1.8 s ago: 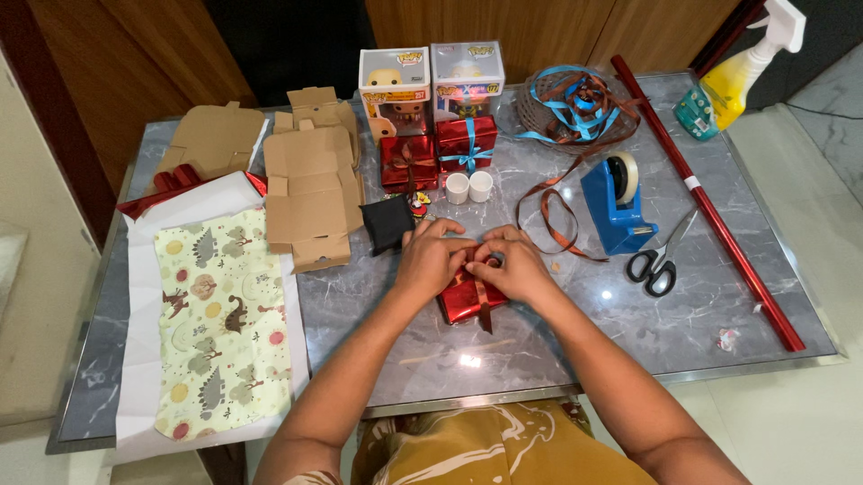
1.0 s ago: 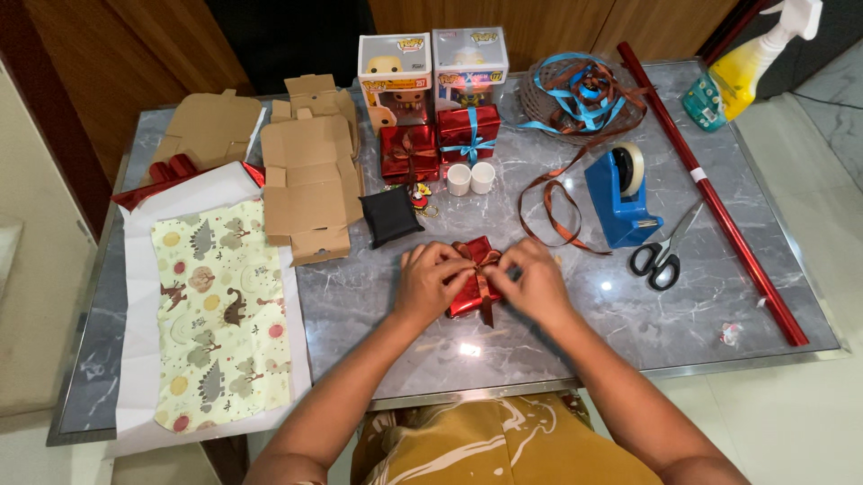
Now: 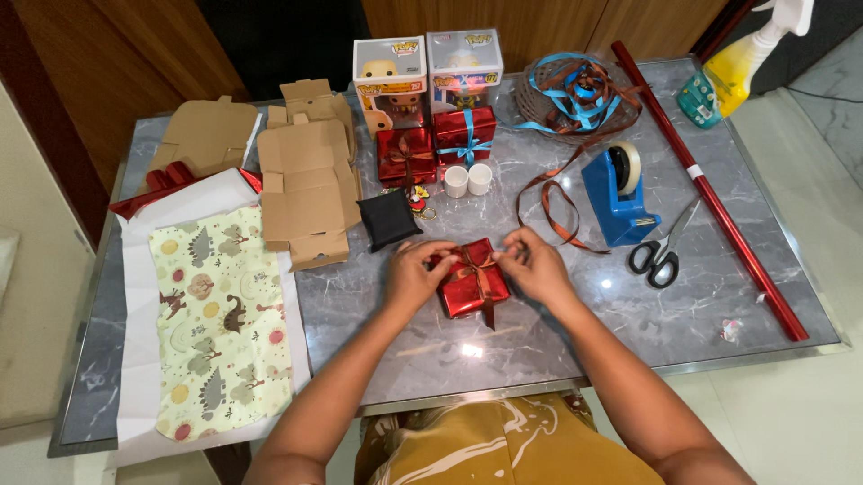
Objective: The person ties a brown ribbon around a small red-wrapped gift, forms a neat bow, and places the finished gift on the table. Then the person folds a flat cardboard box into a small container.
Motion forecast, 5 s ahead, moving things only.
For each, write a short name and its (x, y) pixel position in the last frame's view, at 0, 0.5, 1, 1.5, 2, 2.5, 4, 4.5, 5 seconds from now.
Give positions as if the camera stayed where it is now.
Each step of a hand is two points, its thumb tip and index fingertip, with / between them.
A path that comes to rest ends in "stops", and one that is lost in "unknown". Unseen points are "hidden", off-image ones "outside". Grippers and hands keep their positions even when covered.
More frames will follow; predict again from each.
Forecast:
left hand: (455, 259)/(452, 245) (452, 306)/(451, 269) (440, 284)/(428, 248) (447, 296)/(439, 268) (440, 283)/(443, 254) (449, 248)/(453, 256) (471, 267)/(466, 262) stops
right hand: (496, 255)/(506, 247) (482, 310)/(483, 269) (487, 316)/(520, 253) (492, 332)/(496, 244) (489, 320)/(495, 242) (479, 244)/(473, 246) (485, 266)/(487, 258) (482, 267)/(484, 253) (485, 268)/(476, 251)

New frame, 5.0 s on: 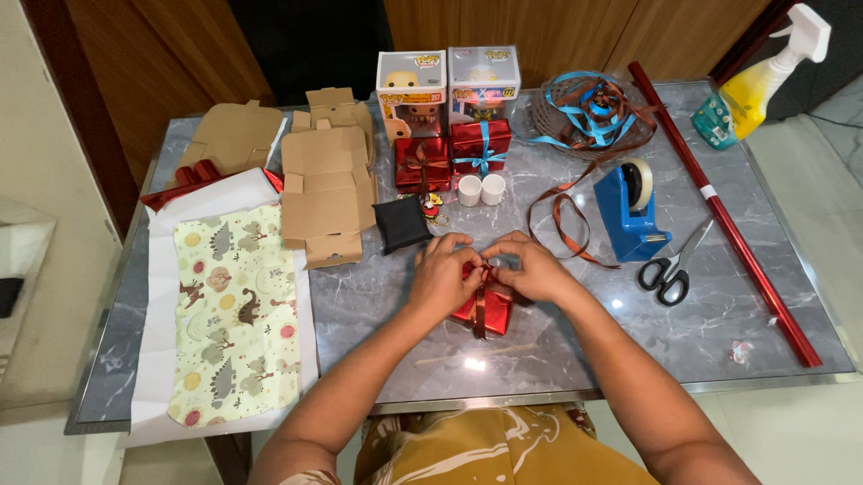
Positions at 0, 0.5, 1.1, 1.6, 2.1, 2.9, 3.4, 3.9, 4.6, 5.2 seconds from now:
small red-wrapped gift with brown ribbon bow: (483, 299) (483, 299) (484, 302) (483, 304) (478, 294) (483, 298) (483, 303) (480, 300) (474, 264) (488, 252)
left hand: (478, 274)/(475, 266) (474, 270)/(473, 262) (478, 275)/(475, 269) (476, 271)/(471, 264) (451, 261)/(452, 245) (450, 306)/(436, 281) (468, 276)/(461, 269) (464, 333)/(468, 311) (444, 276)/(421, 244) (464, 252)/(455, 227)
right hand: (494, 275)/(486, 258) (487, 277)/(496, 269) (489, 271)/(495, 263) (489, 274)/(489, 266) (492, 273)/(485, 247) (512, 281)/(504, 263) (508, 285)/(506, 270) (512, 313)/(507, 296) (515, 288)/(513, 263) (520, 269)/(524, 245)

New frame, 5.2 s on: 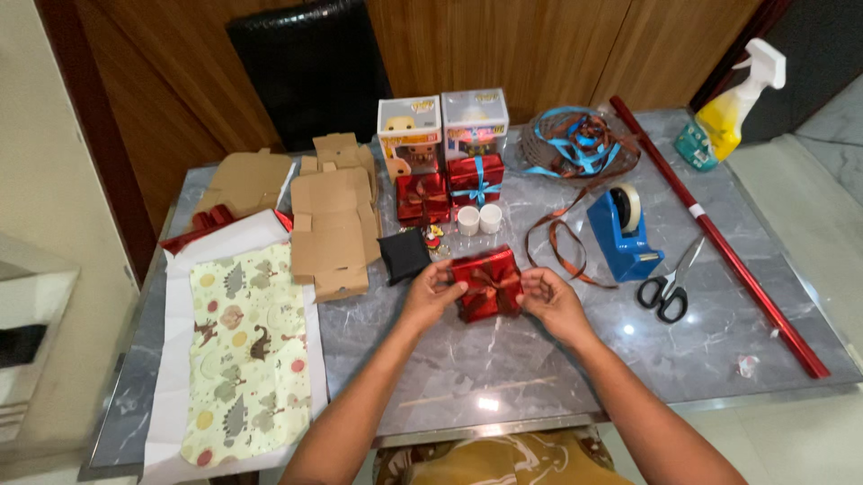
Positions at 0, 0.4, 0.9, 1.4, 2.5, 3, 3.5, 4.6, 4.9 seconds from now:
small red-wrapped gift with brown ribbon bow: (487, 284) (525, 240) (543, 177) (539, 178) (529, 184) (514, 185) stops
foldable brown cardboard box: (333, 230) (333, 230) (333, 230) (333, 230) (333, 230) (333, 230) (334, 209) (390, 217) (465, 270)
left hand: (464, 285)/(454, 262) (500, 238)/(489, 211) (497, 197)/(498, 183) (499, 212)/(498, 203) (492, 227)/(494, 197) (451, 291)/(448, 261) (349, 263)/(343, 251) (331, 294)/(344, 286) (394, 353)/(402, 346)
right hand: (519, 299)/(521, 275) (553, 258)/(547, 226) (561, 201)/(566, 177) (552, 203)/(555, 179) (556, 207)/(553, 170) (553, 242)/(553, 203) (423, 279)/(411, 263) (461, 233)/(441, 230) (549, 234)/(503, 234)

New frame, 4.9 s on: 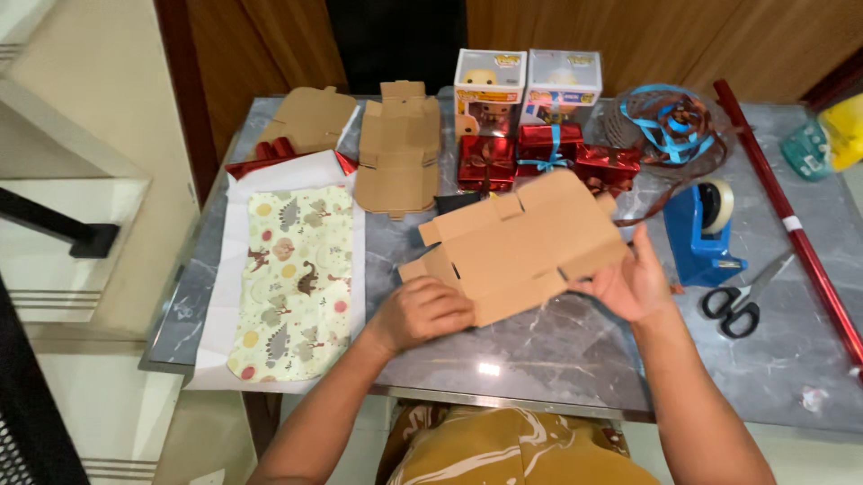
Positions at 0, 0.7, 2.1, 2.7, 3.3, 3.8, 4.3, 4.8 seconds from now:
foldable brown cardboard box: (519, 249) (522, 298) (517, 289) stops
left hand: (457, 321)/(467, 316) (462, 329)/(476, 315) (515, 324)/(495, 314) (493, 325)/(486, 317) (477, 328)/(468, 324) (483, 312)/(471, 302) (483, 316)/(472, 269) (483, 319)/(474, 252)
right hand: (638, 227)/(584, 220) (607, 317)/(627, 276) (574, 313)/(581, 298) (578, 313)/(584, 302) (534, 330)/(537, 325) (530, 313)/(539, 303) (527, 317)/(534, 264) (525, 317)/(515, 248)

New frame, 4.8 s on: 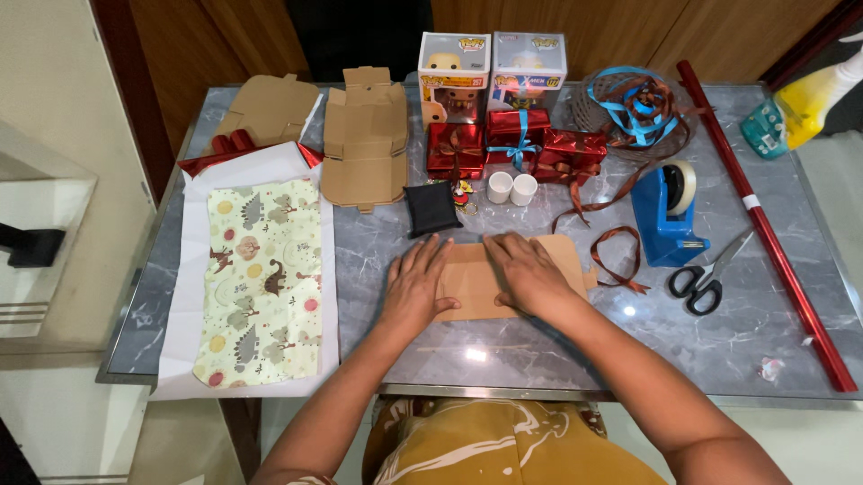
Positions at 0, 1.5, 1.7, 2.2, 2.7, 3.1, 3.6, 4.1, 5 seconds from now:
left hand: (458, 309)/(447, 242) (458, 306)/(434, 246) (459, 305)/(437, 240) (458, 303)/(446, 252) (457, 305)/(449, 277) (455, 304)/(450, 277) (410, 337)/(402, 260) (442, 319)/(409, 253) (395, 291)/(380, 259)
right hand: (500, 304)/(487, 236) (503, 303)/(484, 241) (502, 303)/(481, 243) (505, 292)/(486, 250) (506, 299)/(487, 275) (501, 298)/(484, 276) (466, 301)/(467, 268) (457, 307)/(437, 278) (452, 332)/(448, 254)

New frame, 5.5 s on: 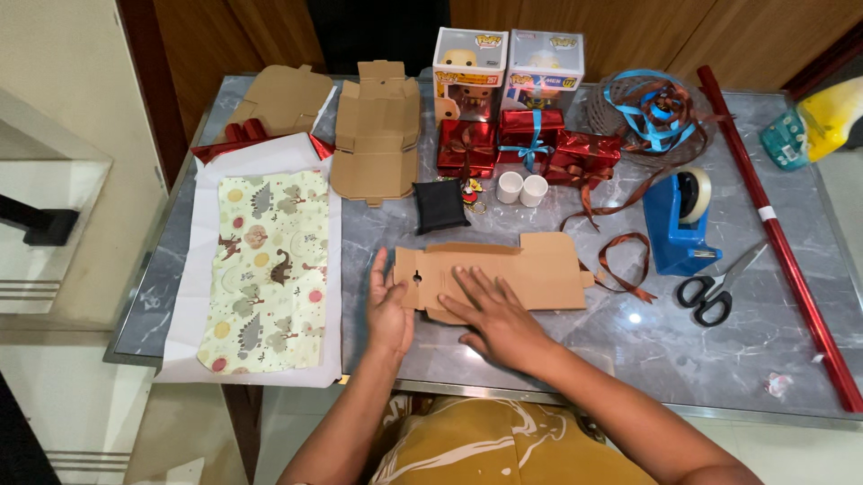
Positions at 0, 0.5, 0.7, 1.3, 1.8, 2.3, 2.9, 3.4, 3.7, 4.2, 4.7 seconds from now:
foldable brown cardboard box: (491, 278) (509, 273) (513, 275) (490, 288) (495, 280) (494, 284) (495, 285) (486, 287) (475, 285) (469, 283) (494, 289)
left hand: (406, 284)/(385, 248) (459, 303)/(429, 256) (481, 306)/(452, 252) (416, 298)/(405, 262) (503, 345)/(501, 302) (502, 332)/(497, 304) (503, 334)/(498, 304) (501, 340)/(503, 305) (499, 340)/(504, 305) (493, 330)/(495, 314) (484, 351)/(486, 303)
right hand: (465, 345)/(443, 296) (462, 334)/(461, 305) (467, 336)/(462, 315) (529, 323)/(536, 265) (562, 328)/(563, 233) (566, 318)/(558, 273) (559, 319)/(588, 261) (530, 323)/(548, 282) (518, 322)/(527, 309) (514, 322)/(511, 306) (564, 294)/(568, 297)

